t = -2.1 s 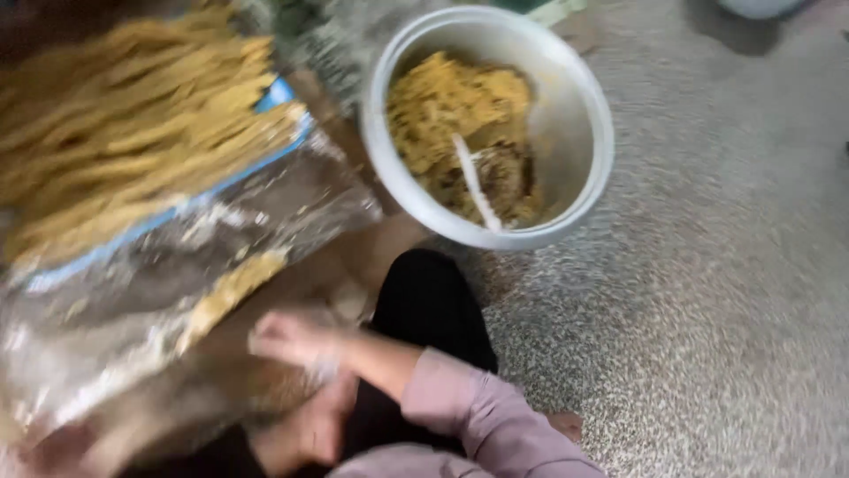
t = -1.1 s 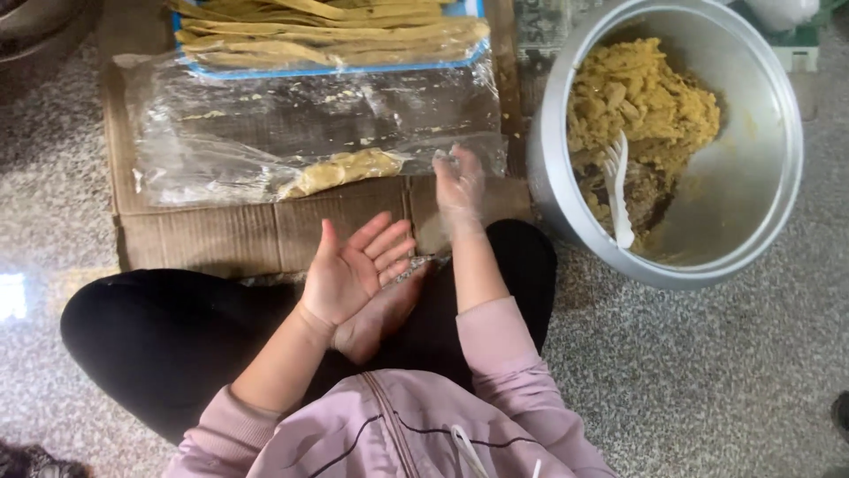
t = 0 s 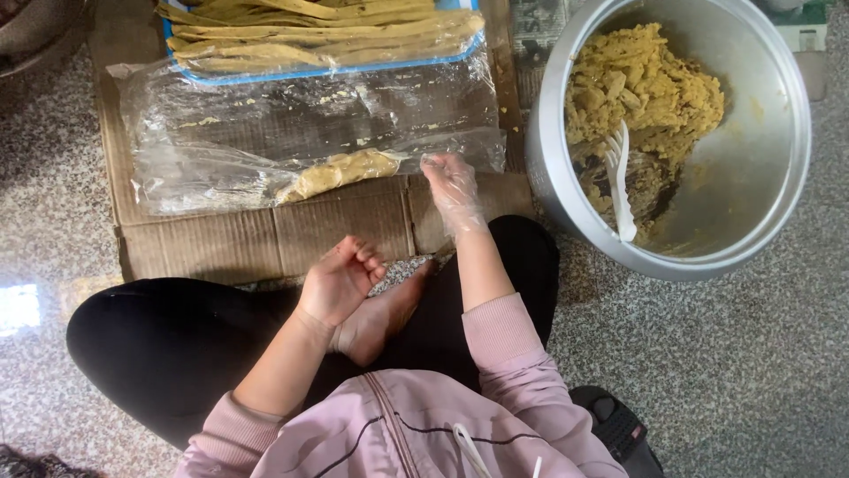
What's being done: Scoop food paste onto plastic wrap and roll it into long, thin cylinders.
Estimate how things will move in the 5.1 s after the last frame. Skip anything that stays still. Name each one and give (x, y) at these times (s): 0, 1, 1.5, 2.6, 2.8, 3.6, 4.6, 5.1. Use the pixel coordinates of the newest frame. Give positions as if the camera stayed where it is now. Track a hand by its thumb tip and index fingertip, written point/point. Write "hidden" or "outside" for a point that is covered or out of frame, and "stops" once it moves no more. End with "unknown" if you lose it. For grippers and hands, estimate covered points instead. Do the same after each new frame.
clear plastic wrap sheet: (313, 130) (314, 132) (314, 130) (317, 131) (317, 130) (319, 121) (323, 128) (330, 135)
left hand: (347, 237)/(352, 253) (335, 230)/(341, 268) (356, 242)/(351, 239) (275, 206)/(259, 195) (270, 199)/(229, 144) (286, 177)/(280, 168) (343, 173)/(339, 147) (345, 189)/(327, 166)
right hand: (417, 163)/(425, 163) (414, 164)/(420, 169) (409, 166)/(417, 171) (421, 156)/(423, 164) (433, 130)/(434, 148) (406, 147)/(410, 148) (350, 169)/(341, 149) (381, 168)/(376, 165)

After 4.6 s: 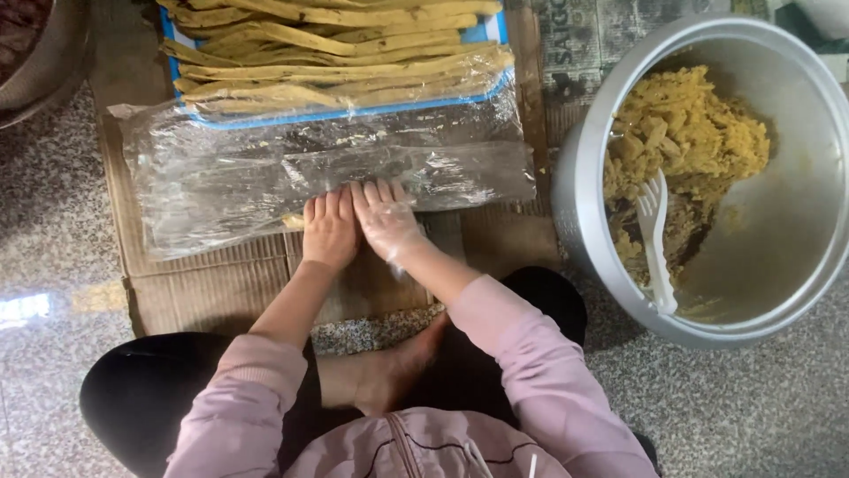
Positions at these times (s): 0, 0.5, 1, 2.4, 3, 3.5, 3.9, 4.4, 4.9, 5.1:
clear plastic wrap sheet: (332, 162) (337, 166) (340, 169) (340, 173) (345, 171) (348, 170) (341, 172) (324, 175) (309, 173) (301, 176)
portion of yellow food paste: (356, 210) (362, 210) (370, 209) (357, 218) (359, 217) (358, 220) (382, 214) (376, 214) (364, 217) (360, 222)
left hand: (353, 213)/(349, 185) (355, 224)/(335, 201) (329, 233)/(311, 215) (275, 247)/(249, 245) (304, 229)/(293, 225) (302, 230)/(290, 231) (299, 232)/(290, 230) (300, 251)/(261, 252) (272, 242)/(264, 249) (242, 227)/(228, 214)
right hand: (361, 211)/(352, 187) (395, 205)/(389, 200) (427, 206)/(423, 193) (430, 161)/(453, 173) (339, 225)/(338, 220) (410, 208)/(414, 200) (469, 205)/(477, 193) (469, 188)/(475, 167) (457, 209)/(466, 210) (467, 197)/(475, 201)

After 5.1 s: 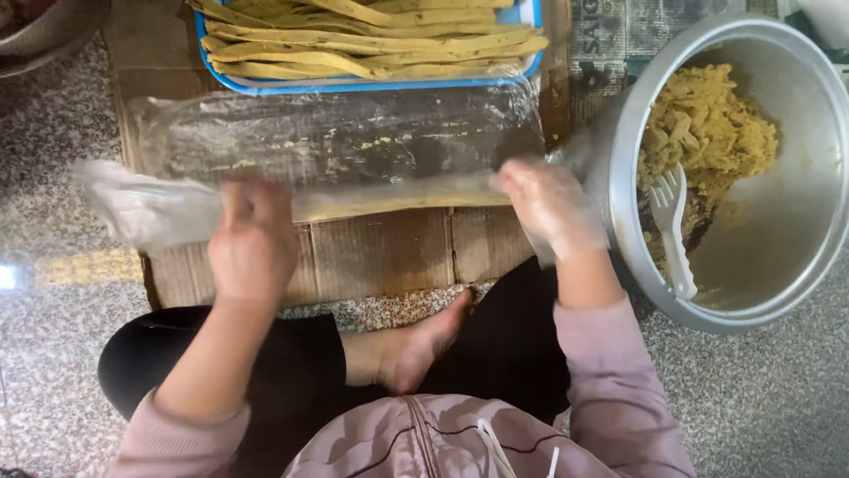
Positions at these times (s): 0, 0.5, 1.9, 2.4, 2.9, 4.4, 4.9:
clear plastic wrap sheet: (338, 153) (356, 136) (366, 139) (372, 149) (372, 145) (355, 110) (364, 115)
portion of yellow food paste: (394, 203) (395, 182) (402, 184) (390, 189) (379, 190) (351, 167) (368, 166)
left hand: (278, 202)/(264, 188) (380, 190)/(371, 172) (320, 197)/(306, 189) (230, 222)/(201, 210) (277, 132)/(270, 99) (417, 178)/(412, 148) (399, 172)/(390, 156)
right hand: (500, 183)/(507, 188) (501, 130)/(505, 110) (546, 166)/(547, 172) (556, 175)/(556, 177) (462, 133)/(471, 106) (493, 161)/(494, 144) (521, 153)/(522, 151)

